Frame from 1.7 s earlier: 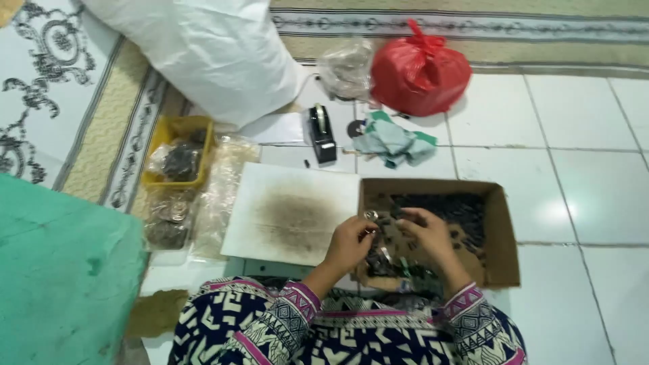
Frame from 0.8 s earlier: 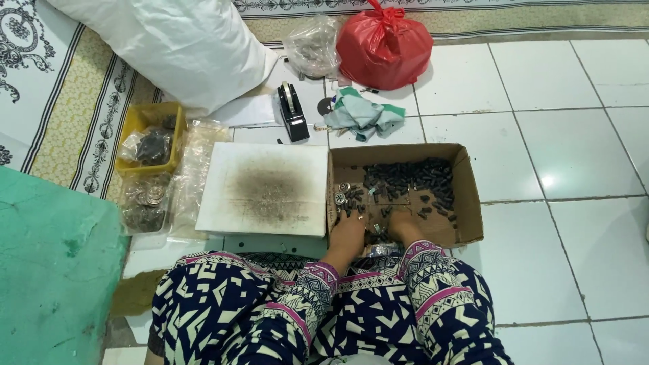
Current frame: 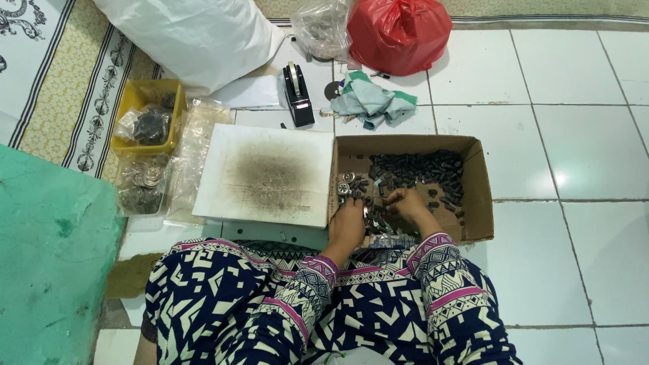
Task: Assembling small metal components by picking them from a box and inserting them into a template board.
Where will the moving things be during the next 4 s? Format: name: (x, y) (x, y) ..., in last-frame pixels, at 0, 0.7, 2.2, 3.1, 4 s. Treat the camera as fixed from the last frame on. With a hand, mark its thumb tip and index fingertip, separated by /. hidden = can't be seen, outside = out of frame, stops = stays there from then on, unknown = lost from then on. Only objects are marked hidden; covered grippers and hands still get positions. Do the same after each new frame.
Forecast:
small black component: hidden (372, 203) (344, 228) (338, 234) (313, 186)
left hand: (355, 215)/(357, 206) (373, 208)/(375, 200) (339, 235)/(340, 226) (334, 242)/(336, 237) (295, 192)/(295, 168)
right hand: (391, 209)/(389, 202) (378, 208)/(376, 190) (347, 228)/(353, 203) (341, 239)/(334, 218) (315, 189)/(316, 182)

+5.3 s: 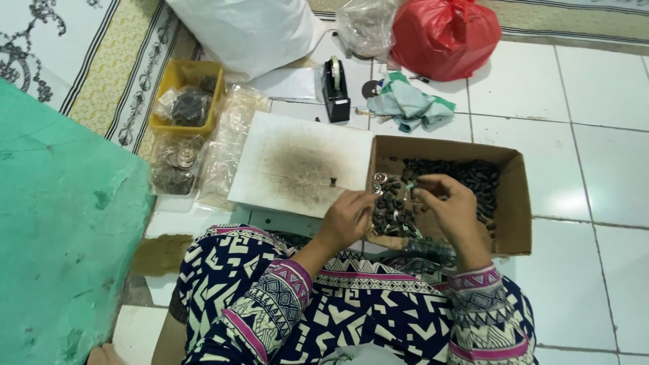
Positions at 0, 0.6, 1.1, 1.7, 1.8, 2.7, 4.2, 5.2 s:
small black component: hidden hidden hidden (395, 216) (395, 214) (362, 227) (347, 177) (338, 177)
left hand: (368, 206)/(378, 195) (386, 228)/(390, 223) (392, 229)/(391, 226) (392, 226)/(397, 213) (395, 226)/(398, 201) (356, 235)/(348, 199) (328, 179)/(323, 154) (354, 191)/(360, 176)
right hand: (415, 193)/(420, 180) (423, 215)/(423, 220) (417, 217)/(415, 219) (403, 223)/(401, 218) (400, 222)/(402, 214) (368, 231)/(370, 215) (352, 177)/(353, 171) (398, 173)/(400, 160)

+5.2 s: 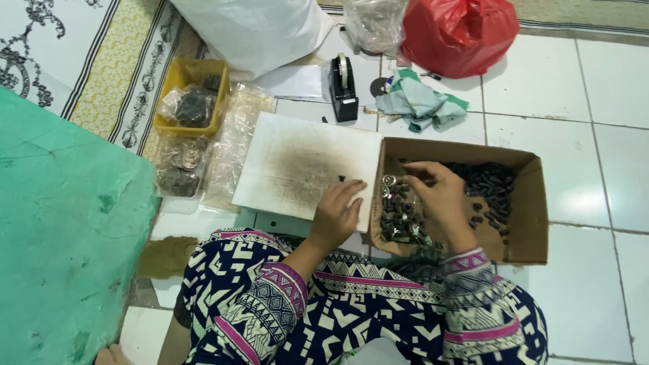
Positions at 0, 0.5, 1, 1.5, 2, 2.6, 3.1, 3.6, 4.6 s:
small black component: hidden hidden hidden hidden hidden (406, 211) (397, 219) (392, 233) (355, 175)
left hand: (360, 198)/(367, 183) (405, 235)/(417, 229) (404, 235)/(405, 222) (415, 223)/(416, 218) (412, 222)/(414, 216) (409, 226)/(405, 199) (396, 231)/(386, 200) (391, 238)/(388, 206) (340, 171)/(342, 159)
right hand: (406, 181)/(407, 167) (444, 230)/(447, 221) (432, 222)/(430, 223) (418, 220)/(418, 219) (426, 223)/(427, 224) (416, 213)/(415, 207) (406, 222)/(403, 217) (403, 236)/(400, 234) (360, 177)/(360, 172)

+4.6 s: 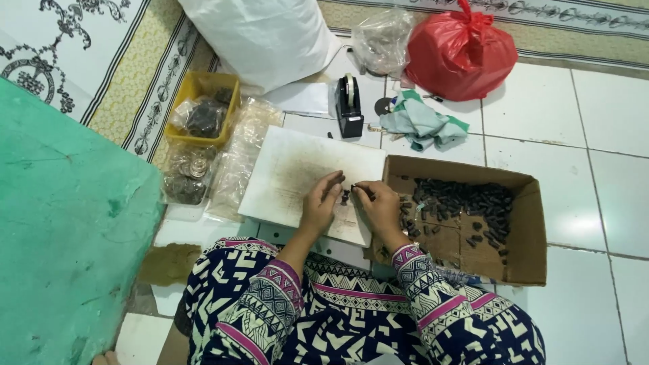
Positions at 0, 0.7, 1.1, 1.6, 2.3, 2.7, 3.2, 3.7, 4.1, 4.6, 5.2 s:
small black component: hidden hidden hidden hidden hidden hidden (408, 227) (397, 237) (368, 263) (352, 245) (357, 238)
left hand: (338, 184)/(341, 171) (337, 181)/(339, 168) (367, 206)/(369, 201) (403, 248)/(415, 237) (390, 240)/(392, 232) (407, 238)/(403, 225) (414, 232)/(412, 226) (397, 244)/(396, 236) (373, 279)/(369, 263) (356, 256)/(354, 248) (355, 248)/(356, 235)
right hand: (358, 190)/(358, 186) (354, 189)/(351, 180) (403, 195)/(402, 182) (445, 247)/(447, 239) (425, 248)/(424, 249) (424, 230)/(423, 225) (413, 228)/(412, 225) (401, 243)/(402, 238) (375, 273)/(372, 269) (358, 253)/(355, 246) (363, 242)/(361, 239)

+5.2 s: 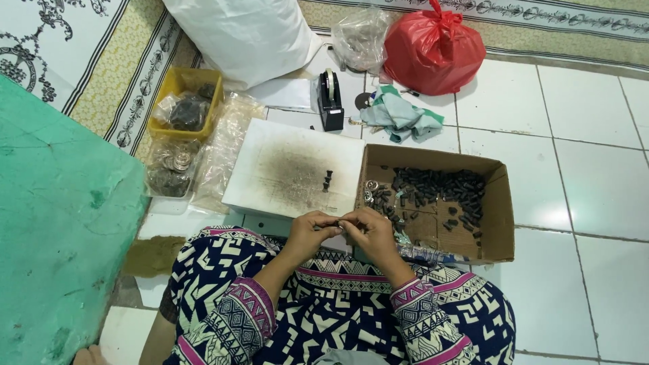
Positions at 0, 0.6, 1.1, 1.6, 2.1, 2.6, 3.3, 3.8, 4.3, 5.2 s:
small black component: (339, 222) (342, 228) (342, 205) (342, 166) stops
left hand: (337, 231)/(338, 219) (340, 236)/(341, 226) (343, 210)/(342, 190) (319, 163)/(320, 148) (324, 160)/(327, 146) (321, 159)/(322, 146) (391, 227)/(400, 219) (395, 233)/(394, 226) (377, 228)/(383, 219) (351, 235)/(349, 224)
right hand: (344, 224)/(342, 220) (348, 231)/(347, 231) (345, 213)/(346, 205) (347, 168)/(346, 161) (341, 163)/(338, 157) (355, 163)/(353, 151) (422, 222)/(421, 216) (409, 222)/(410, 226) (387, 232)/(396, 226) (357, 232)/(357, 228)

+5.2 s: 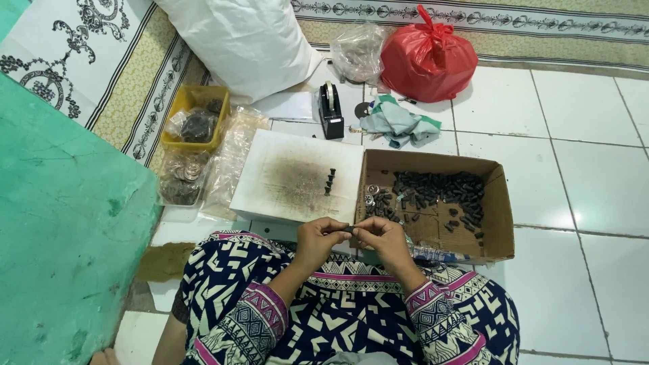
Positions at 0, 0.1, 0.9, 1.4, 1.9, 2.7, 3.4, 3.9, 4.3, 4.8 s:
small black component: (349, 229) (350, 228) (353, 235) (352, 212) (347, 163) (333, 155) (340, 159) (339, 155) (332, 157) (330, 157)
left hand: (347, 236)/(345, 226) (347, 236)/(346, 225) (348, 240)/(347, 231) (348, 218)/(348, 209) (318, 161)/(321, 152) (323, 160)/(325, 148) (323, 164)/(325, 152) stops
right hand: (353, 233)/(353, 230) (354, 232)/(355, 228) (358, 238)/(357, 236) (357, 222)/(355, 214) (356, 167)/(356, 163) (341, 163)/(339, 157) (367, 172)/(364, 163) (348, 163)/(348, 156) (344, 164)/(339, 157) (343, 166)/(336, 157)

